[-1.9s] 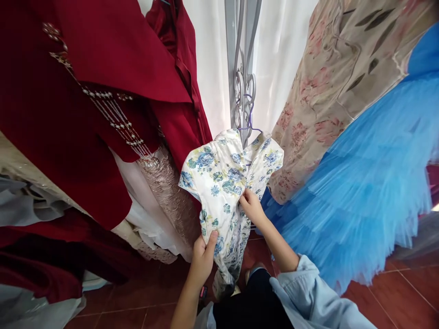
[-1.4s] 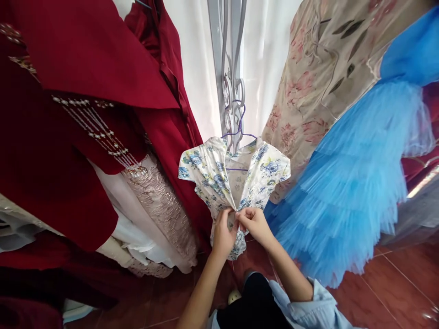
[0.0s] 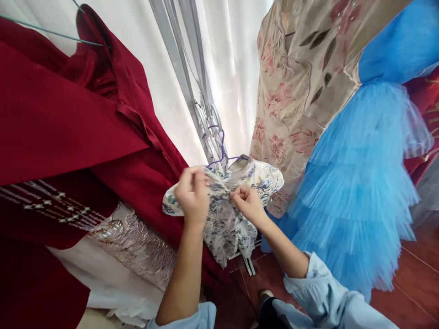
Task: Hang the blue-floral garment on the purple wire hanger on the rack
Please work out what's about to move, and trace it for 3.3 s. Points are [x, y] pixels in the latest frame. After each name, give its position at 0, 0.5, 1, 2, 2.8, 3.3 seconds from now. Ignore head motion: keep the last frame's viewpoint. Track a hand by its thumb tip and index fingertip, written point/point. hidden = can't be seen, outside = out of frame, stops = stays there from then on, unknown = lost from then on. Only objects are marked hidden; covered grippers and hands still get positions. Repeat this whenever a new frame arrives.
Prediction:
white dress with blue floral print: [226, 208] [248, 210] [248, 237] [271, 220] [236, 211] [220, 205]
right hand: [232, 195]/[238, 202] [242, 230]/[245, 233] [246, 229]/[248, 239] [277, 175]/[276, 178] [253, 169]/[247, 166] [252, 172]/[245, 168]

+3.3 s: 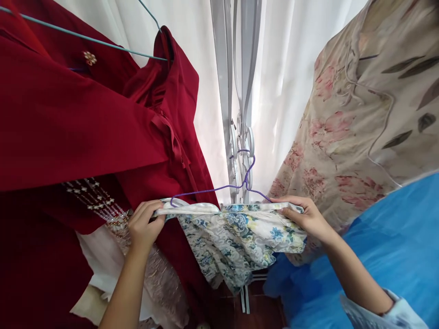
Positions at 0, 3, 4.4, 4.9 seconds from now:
white dress with blue floral print: [232, 236] [229, 254] [226, 286] [235, 239]
left hand: [163, 209]/[166, 208] [205, 289]/[200, 280] [234, 222]/[237, 224] [159, 201]/[161, 207]
right hand: [279, 209]/[271, 201] [249, 300]/[254, 316] [238, 223]/[240, 231] [236, 256]/[241, 263]

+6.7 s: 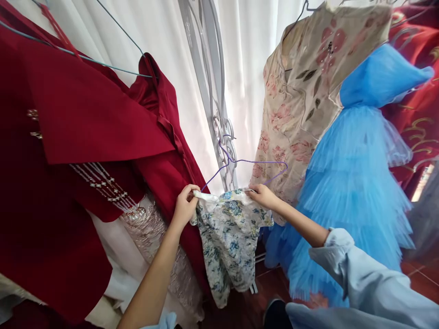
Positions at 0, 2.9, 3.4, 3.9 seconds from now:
white dress with blue floral print: [230, 233] hidden [225, 216] [226, 213]
purple wire hanger: [237, 170] hidden [241, 158] [241, 158]
right hand: [248, 192]/[253, 198] [259, 228]/[252, 231] [246, 239]/[242, 233] [242, 226]/[248, 236]

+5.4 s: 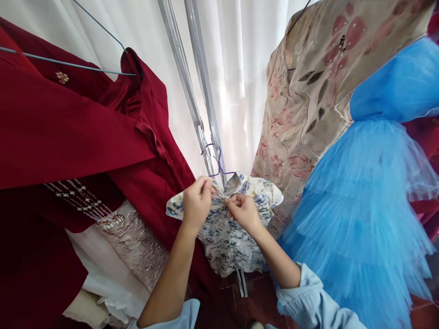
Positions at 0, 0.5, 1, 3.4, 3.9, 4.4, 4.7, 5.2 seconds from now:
white dress with blue floral print: [226, 224] [228, 233] [240, 274] hidden [203, 246] [205, 238] [212, 237] [208, 245]
purple wire hanger: [222, 175] [222, 175] [222, 175] hidden hidden [201, 192] stops
right hand: [225, 202]/[229, 210] [221, 248]/[227, 255] [237, 249]/[241, 258] [227, 279]/[224, 248] [219, 290]/[223, 285] [219, 267]/[223, 272] [223, 263]/[226, 265] [219, 265]/[222, 275]

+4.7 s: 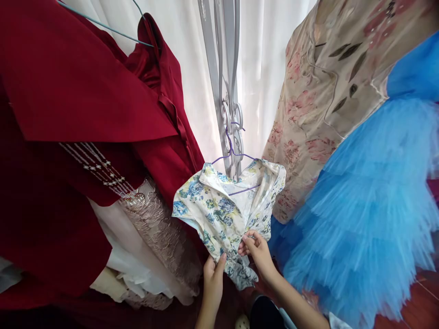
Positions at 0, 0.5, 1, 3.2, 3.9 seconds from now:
white dress with blue floral print: [230, 215] [226, 222] [232, 207] [262, 262] [264, 222]
left hand: [226, 252]/[224, 243] [221, 258]/[221, 246] [242, 250]/[242, 247] [259, 243]/[261, 234] [234, 234]/[234, 227]
right hand: [243, 236]/[244, 239] [239, 238]/[241, 247] [239, 243]/[242, 254] [252, 240]/[252, 245] [277, 165]/[278, 168]

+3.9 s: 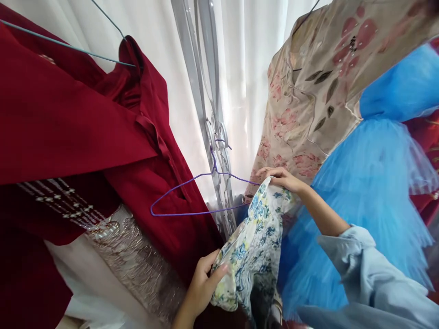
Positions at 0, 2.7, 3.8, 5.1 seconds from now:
white dress with blue floral print: [255, 251] [216, 234] [230, 232] [243, 226]
left hand: [223, 267]/[224, 257] [206, 265]/[202, 258] [252, 287]/[255, 293] unknown
right hand: [266, 185]/[267, 187] [234, 251]/[234, 247] [232, 195]/[233, 205] [232, 245]/[237, 252]

